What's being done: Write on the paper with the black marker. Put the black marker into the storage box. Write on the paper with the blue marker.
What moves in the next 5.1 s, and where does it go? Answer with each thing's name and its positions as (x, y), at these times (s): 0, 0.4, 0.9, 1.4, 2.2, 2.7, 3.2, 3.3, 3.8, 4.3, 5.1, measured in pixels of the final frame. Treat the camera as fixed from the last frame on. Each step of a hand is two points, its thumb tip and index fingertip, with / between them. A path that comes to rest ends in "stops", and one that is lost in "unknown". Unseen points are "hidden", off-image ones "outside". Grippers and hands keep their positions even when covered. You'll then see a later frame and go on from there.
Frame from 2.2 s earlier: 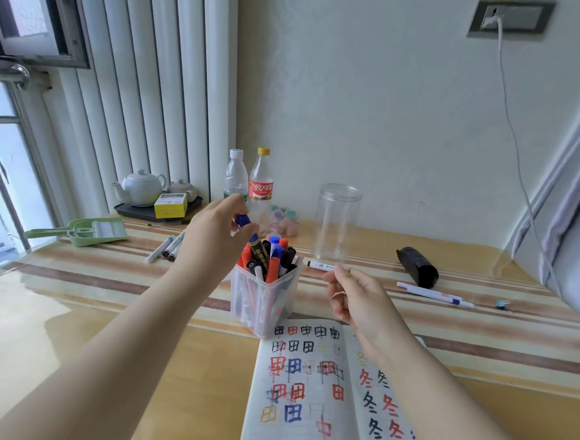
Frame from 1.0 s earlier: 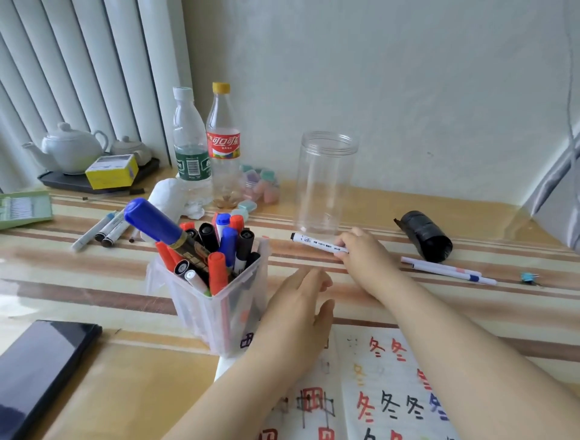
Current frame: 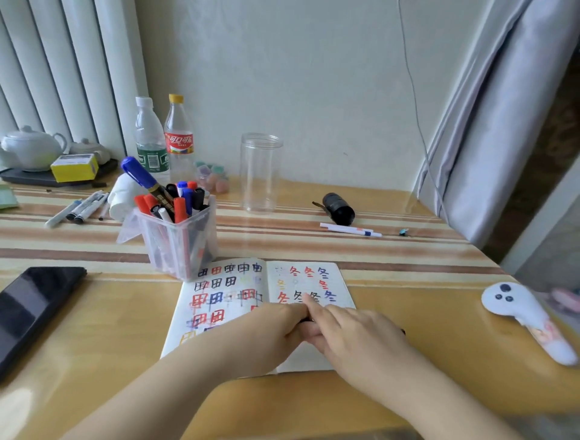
white whiteboard marker with black ends: (353, 325) (370, 313) (395, 308) (392, 311) (389, 313) (395, 314) (395, 315) (404, 314) (381, 260) (302, 263) (175, 181)
black marker cap: (306, 318) (287, 299) (316, 293) (311, 303) (311, 303) (310, 304) (311, 302) (311, 296) (301, 279) (242, 284) (152, 138)
left hand: (319, 318)/(310, 326) (299, 296)/(291, 303) (325, 289)/(327, 288) (322, 300)/(324, 295) (320, 296)/(325, 292) (319, 297)/(324, 292) (320, 298)/(324, 293) (320, 296)/(327, 292) (317, 287)/(319, 277) (261, 289)/(264, 294) (165, 138)/(160, 145)
right hand: (311, 333)/(310, 294) (360, 306)/(351, 270) (358, 284)/(346, 303) (346, 305)/(366, 316) (347, 310)/(369, 321) (353, 313)/(373, 321) (351, 315)/(374, 324) (354, 302)/(378, 318) (326, 259)/(348, 275) (256, 267)/(280, 280) (237, 196)/(226, 217)

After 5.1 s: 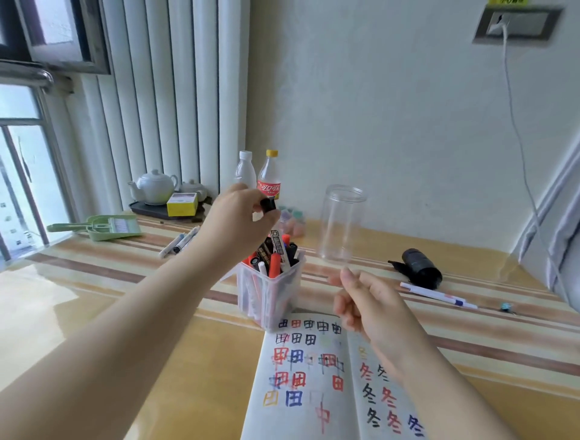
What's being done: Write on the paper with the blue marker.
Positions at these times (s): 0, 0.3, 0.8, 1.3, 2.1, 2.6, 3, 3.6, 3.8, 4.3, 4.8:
white whiteboard marker with black ends: (277, 240) (272, 241) (264, 244) (256, 246) stops
black marker cap: (267, 205) (258, 211) (249, 220) (240, 229) stops
thin white marker with blue band: (442, 298) (442, 298) (442, 298) (442, 298) (435, 288) (428, 341) (430, 364) (432, 407) (434, 424) (446, 414) outside
white cap of blue marker: (470, 306) (470, 306) (470, 306) (470, 306) hidden hidden hidden hidden hidden (352, 386) (352, 394)
left hand: (277, 204)/(270, 208) (270, 212)/(256, 216) (267, 222)/(259, 195) (392, 293)/(393, 275) (390, 292)/(390, 278) (391, 338)/(385, 351) (384, 406)/(371, 418) (372, 410)/(350, 431) (358, 386)/(341, 402) (367, 404)/(364, 400) (362, 402)/(359, 400)
right hand: (341, 269)/(324, 283) (328, 275)/(314, 285) (345, 283)/(331, 292) (429, 300)/(423, 303) (443, 291)/(442, 295) (411, 345)/(409, 368) (385, 428)/(373, 389) (372, 428)/(358, 378) (421, 406)/(406, 363) (398, 410)/(396, 421) (391, 414)/outside

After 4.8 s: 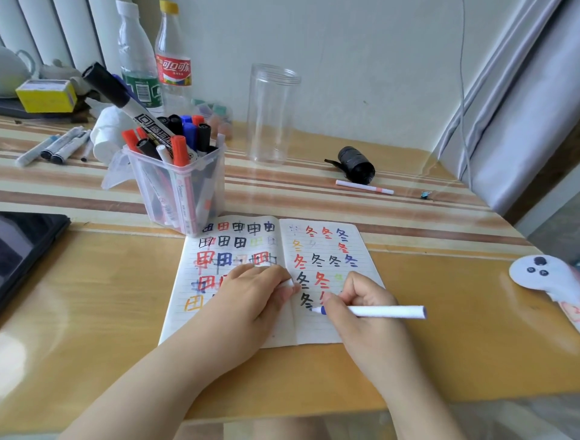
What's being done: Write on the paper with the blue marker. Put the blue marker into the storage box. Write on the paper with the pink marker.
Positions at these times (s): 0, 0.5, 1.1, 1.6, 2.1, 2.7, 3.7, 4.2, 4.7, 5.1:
thin white marker with blue band: (372, 311) (369, 313) (376, 316) (375, 319) (421, 284) (373, 279) (168, 114) hidden hidden hidden
white cap of blue marker: (287, 284) (289, 283) (288, 283) (286, 283) (301, 280) (292, 291) (139, 77) hidden hidden hidden
left hand: (295, 285)/(293, 285) (293, 285)/(292, 285) (292, 283)/(293, 286) (291, 283)/(293, 286) (315, 281)/(324, 301) (309, 295)/(300, 297) (112, 54)/(138, 62) (145, 66)/(159, 73) (293, 110)/(293, 101) (337, 175)/(338, 158)
right hand: (323, 292)/(347, 314) (325, 298)/(345, 315) (329, 302)/(354, 321) (330, 310)/(353, 325) (364, 272)/(382, 293) (321, 281)/(343, 298) (259, 161)/(239, 200) (280, 159)/(260, 194) (327, 135)/(312, 149) (392, 184)/(384, 182)

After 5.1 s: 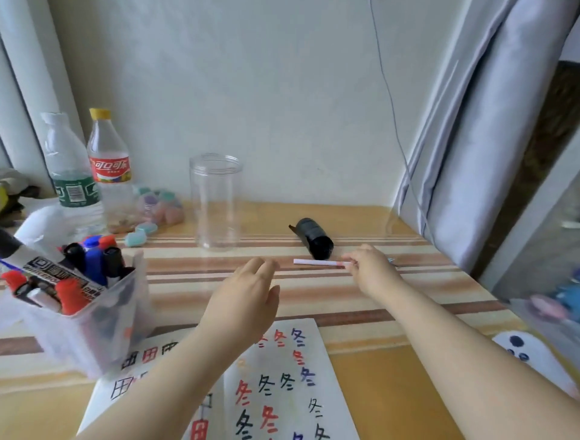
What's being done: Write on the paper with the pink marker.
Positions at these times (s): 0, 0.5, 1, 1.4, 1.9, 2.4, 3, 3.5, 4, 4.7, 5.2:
thin white marker with pink band: (328, 263) (318, 260) (298, 334) outside (317, 421) (325, 393) outside outside outside outside outside
white cap of pink marker: hidden hidden hidden hidden hidden hidden (248, 400) (247, 403) (250, 413) (248, 412) (253, 426)
left hand: (280, 274)/(281, 252) (261, 279)/(264, 258) (259, 339)/(262, 339) outside outside (232, 432)/(234, 427) outside outside outside outside outside
right hand: (349, 261)/(342, 258) (331, 260)/(333, 263) (266, 350)/(255, 359) outside outside (311, 439)/(284, 432) outside outside outside outside outside

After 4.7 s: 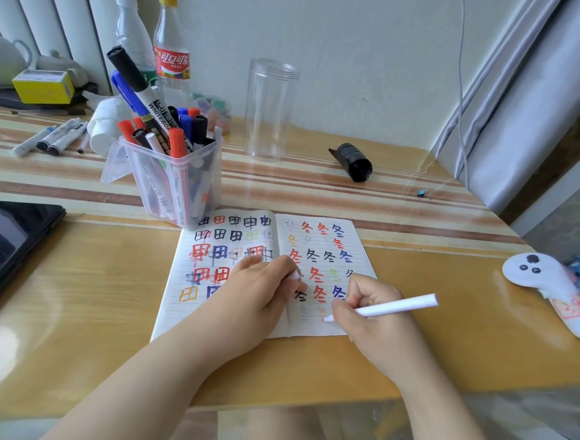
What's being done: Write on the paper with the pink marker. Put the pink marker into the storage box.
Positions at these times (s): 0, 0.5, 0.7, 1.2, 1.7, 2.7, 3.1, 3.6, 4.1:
thin white marker with pink band: (383, 308) (412, 300) (396, 282) (368, 278) (347, 253) (264, 192) (128, 92) (171, 98) hidden
white cap of pink marker: (295, 275) (299, 285) (300, 282) (300, 285) (292, 270) (217, 194) (72, 50) hidden hidden
left hand: (298, 277)/(295, 288) (303, 283)/(312, 284) (306, 282)/(315, 279) (308, 285)/(315, 281) (308, 276)/(308, 270) (234, 202)/(230, 197) (77, 57)/(73, 24) (143, 45)/(151, 40) (125, 37)/(152, 46)
right hand: (335, 301)/(360, 316) (352, 284)/(372, 294) (343, 268)/(355, 289) (317, 267)/(340, 283) (307, 242)/(324, 269) (282, 184)/(254, 231) (250, 160)/(230, 208) (287, 154)/(268, 187) (276, 177)/(261, 195)

